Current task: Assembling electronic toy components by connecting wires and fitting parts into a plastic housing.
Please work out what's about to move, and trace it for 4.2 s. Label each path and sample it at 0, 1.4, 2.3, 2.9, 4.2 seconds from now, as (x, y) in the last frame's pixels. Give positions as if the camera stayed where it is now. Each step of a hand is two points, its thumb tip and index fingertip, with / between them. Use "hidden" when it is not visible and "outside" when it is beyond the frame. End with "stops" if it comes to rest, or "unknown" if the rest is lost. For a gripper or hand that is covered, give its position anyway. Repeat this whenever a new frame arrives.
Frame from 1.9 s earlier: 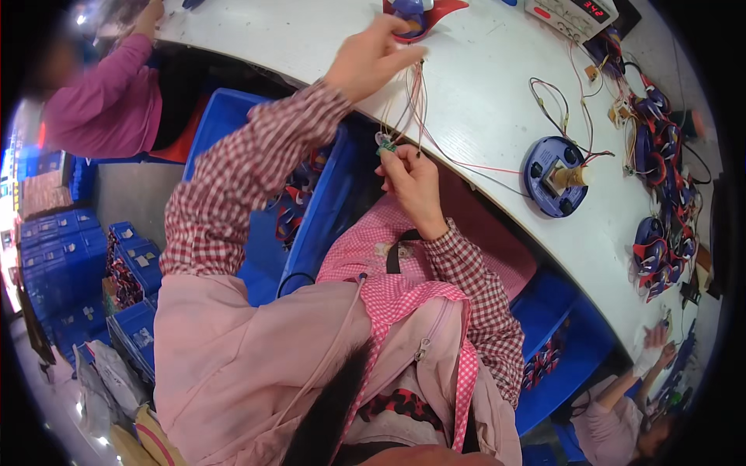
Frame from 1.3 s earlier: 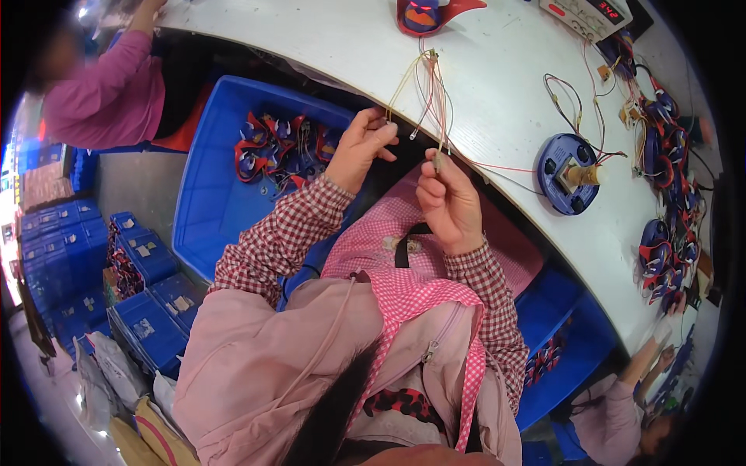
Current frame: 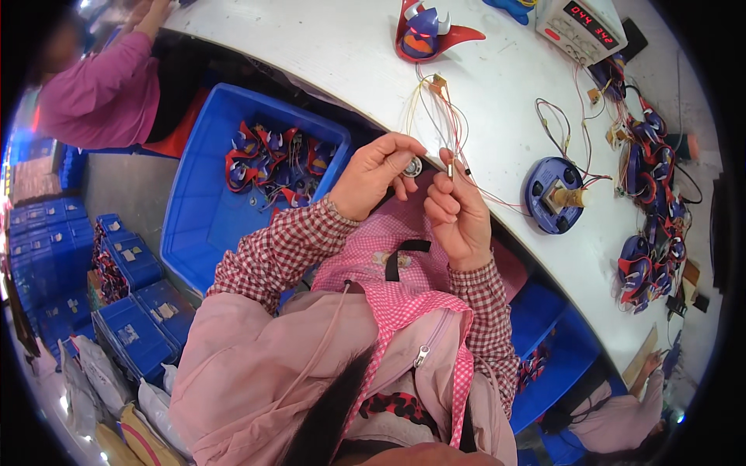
round purple plastic toy base: (555, 196) (555, 196) (555, 196) (562, 209) (584, 192)
wire harness with small circuit boards: (443, 122) (449, 121) (465, 127) (482, 127) (482, 127)
tape-wrapped power test plug with white knob: (565, 198) (565, 198) (565, 198) (580, 204) (594, 228)
right hand: (457, 173)/(445, 157) (455, 184)/(459, 172) (464, 184)/(466, 173) (569, 202)/(592, 190) (534, 144)/(547, 119)

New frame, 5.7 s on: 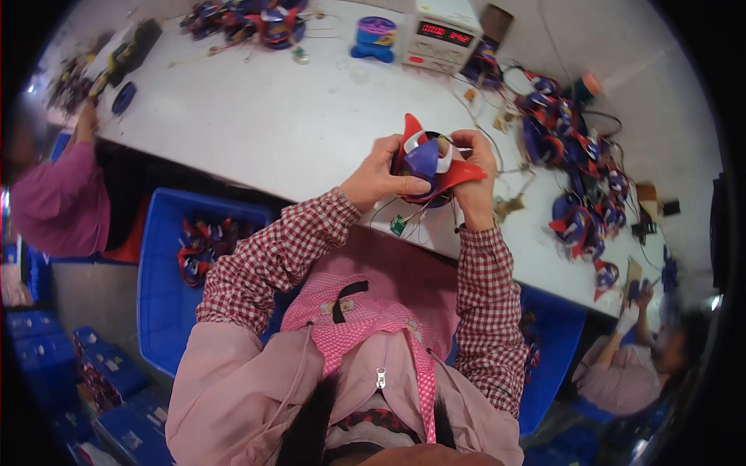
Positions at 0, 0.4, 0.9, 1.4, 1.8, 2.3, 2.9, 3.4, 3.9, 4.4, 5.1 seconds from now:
purple horned toy head with red cape: (427, 161) (248, 106) (172, 86) (191, 63) stops
round purple plastic toy base: (441, 186) (263, 121) (171, 97) (195, 73) stops
wire harness with small circuit boards: (408, 212) (267, 149) hidden hidden hidden hidden hidden hidden hidden hidden hidden
purple horned toy head with red cape: hidden hidden (551, 152) (551, 152) (551, 152) (544, 141) (534, 125) (487, 112) (360, 97) (331, 107) (315, 102)
round purple plastic toy base: hidden hidden hidden hidden hidden hidden (534, 146) (594, 161) (504, 215) (457, 203) (454, 179)
wire harness with small circuit boards: hidden hidden hidden hidden hidden hidden hidden (529, 134) (383, 180) (341, 188) (354, 176)
left hand: (424, 188)/(417, 141) (258, 113)/(250, 96) (169, 75)/(169, 83) (200, 76)/(194, 67) (548, 159)/(547, 129) (559, 169)/(549, 131) (541, 146)/(523, 117) (565, 66)/(549, 52) (369, 45)/(378, 19) (345, 129)/(326, 98) (348, 131)/(332, 112)
right hand: (442, 146)/(453, 139) (375, 164)/(388, 135) (344, 196)/(353, 177) (332, 214)/(339, 198) (544, 245)/(549, 237) (539, 193)/(545, 186) (526, 161)/(532, 149) (605, 177)/(607, 176) (529, 213)/(530, 190) (442, 165)/(442, 166) (527, 199)/(542, 186)

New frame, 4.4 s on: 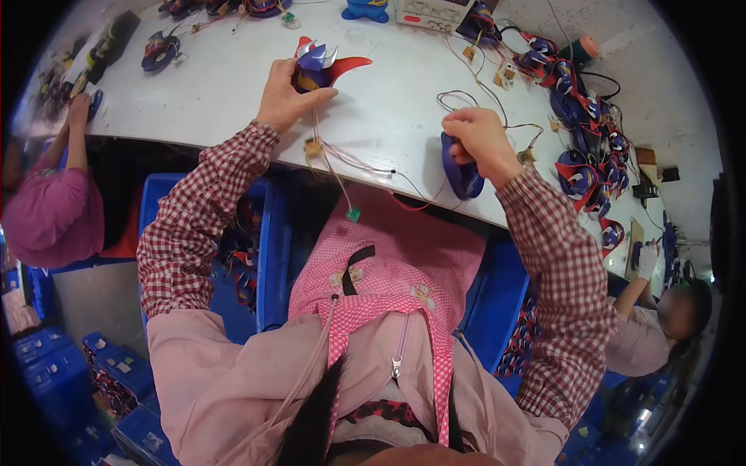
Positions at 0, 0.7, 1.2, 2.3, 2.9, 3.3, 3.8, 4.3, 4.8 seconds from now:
tape-wrapped power test plug with white knob: (525, 156) (525, 156) (510, 123) (455, 131) stops
purple horned toy head with red cape: (315, 68) (297, 61) stops
round purple plastic toy base: (462, 163) (455, 140) (443, 134) (440, 145) (443, 139) stops
wire harness with small circuit boards: (332, 157) (346, 141) hidden hidden (320, 138) (321, 140) (327, 135) (312, 136) (315, 137)
left hand: (332, 92)/(307, 62) (335, 93)/(315, 75) (422, 110)/(411, 108) (423, 105)/(413, 99) (298, 204)/(281, 183) (287, 138)/(273, 111) (297, 123)/(292, 117) (294, 193)/(270, 177) (286, 212)/(283, 203)
right hand: (444, 122)/(443, 124) (534, 155)/(547, 141) (509, 124)/(510, 122) (443, 129)/(452, 124) (363, 181)/(367, 170) (366, 170)/(371, 165) (361, 161)/(365, 157) (357, 167)/(361, 164) (362, 166)/(366, 160)

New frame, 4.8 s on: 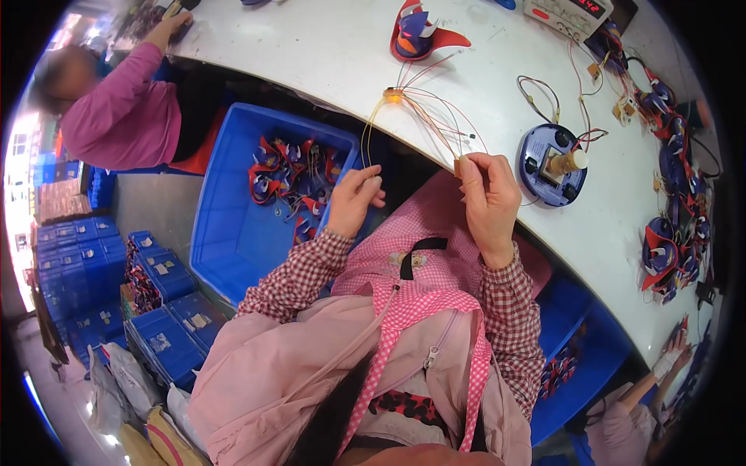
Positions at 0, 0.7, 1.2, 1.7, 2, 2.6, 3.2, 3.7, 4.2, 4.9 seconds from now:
tape-wrapped power test plug with white knob: (564, 163) (564, 163) (564, 163) (564, 163) (564, 163) (564, 163) (564, 163) (564, 163) (561, 162) (621, 203)
wire harness with small circuit boards: (422, 114) (413, 124) (413, 128) (413, 126) (413, 130) (414, 128) (415, 128) (417, 103) (422, 107) (422, 107)
left hand: (376, 180)/(376, 169) (431, 182)/(436, 186) (426, 182)/(422, 192) (426, 183)/(420, 193) (432, 185)/(428, 197) (438, 182)/(426, 199) (439, 181)/(436, 196) (467, 137)/(466, 142) (537, 194)/(548, 119) (541, 194)/(551, 123)
right hand: (462, 166)/(468, 161) (446, 172)/(449, 173) (444, 196)/(449, 184) stops

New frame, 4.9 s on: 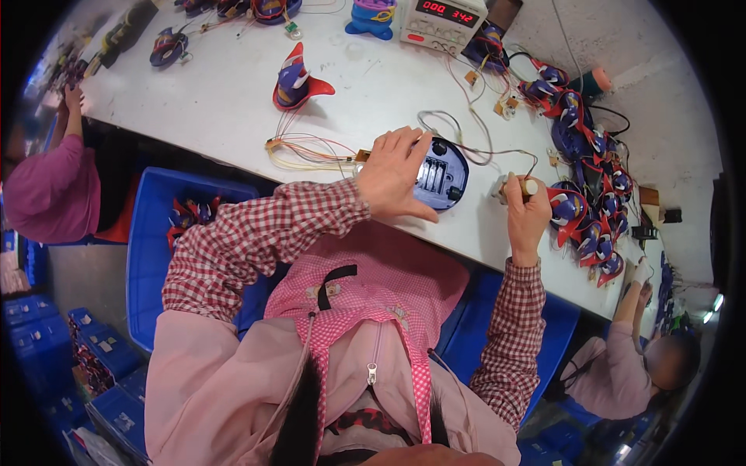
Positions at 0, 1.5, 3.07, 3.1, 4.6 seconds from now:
purple horned toy head with red cape: (295, 83) (381, 101) (187, 280) (190, 278) hidden
round purple plastic toy base: (435, 175) (432, 175) (197, 291) (200, 289) hidden
wire harness with small circuit boards: (308, 149) (436, 152) (198, 302) (200, 300) hidden
left hand: (431, 203)/(429, 138) (381, 116)/(381, 91) (187, 283)/(178, 272) (191, 285)/(181, 274) (578, 223)/(582, 180)
right hand: (517, 178)/(519, 181) (466, 126)/(463, 128) (331, 206)/(333, 192) (329, 208)/(331, 194) (596, 195)/(595, 187)

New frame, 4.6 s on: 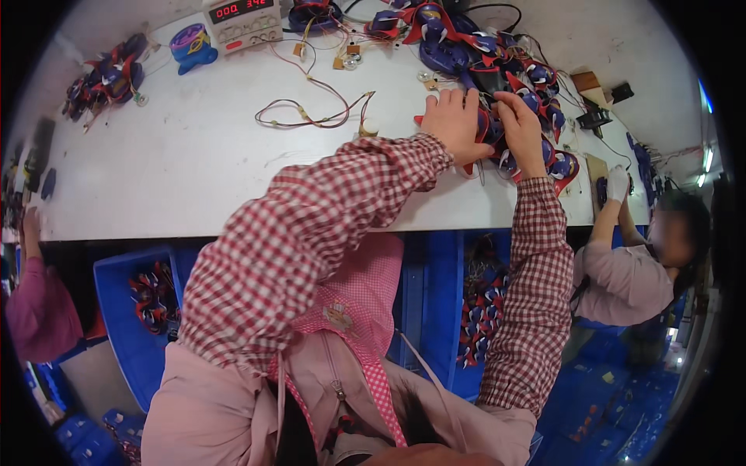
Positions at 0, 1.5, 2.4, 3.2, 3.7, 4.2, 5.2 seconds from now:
tape-wrapped power test plug with white knob: (367, 134) (367, 134) (367, 134) (367, 134) (375, 142) (303, 192) (302, 197)
purple horned toy head with red cape: (476, 130) (418, 175) (116, 227) (142, 143) (136, 150) stops
round purple plastic toy base: (494, 130) (439, 156) (408, 238) (320, 197) (300, 202) (300, 198) (266, 211)
wire harness with small circuit boards: hidden (449, 136) (200, 221) (155, 200) stops
left hand: (489, 142)/(472, 93) (435, 199)/(408, 156) (113, 249)/(118, 192) (140, 166)/(161, 142) (291, 172)/(282, 154) (289, 168)/(290, 160) (247, 160)/(247, 148)
right hand: (502, 102)/(498, 93) (449, 159)/(458, 155) (420, 205)/(412, 202) (348, 171)/(354, 166) (373, 130)/(382, 127) (309, 195)/(312, 176) (296, 198)/(302, 187)

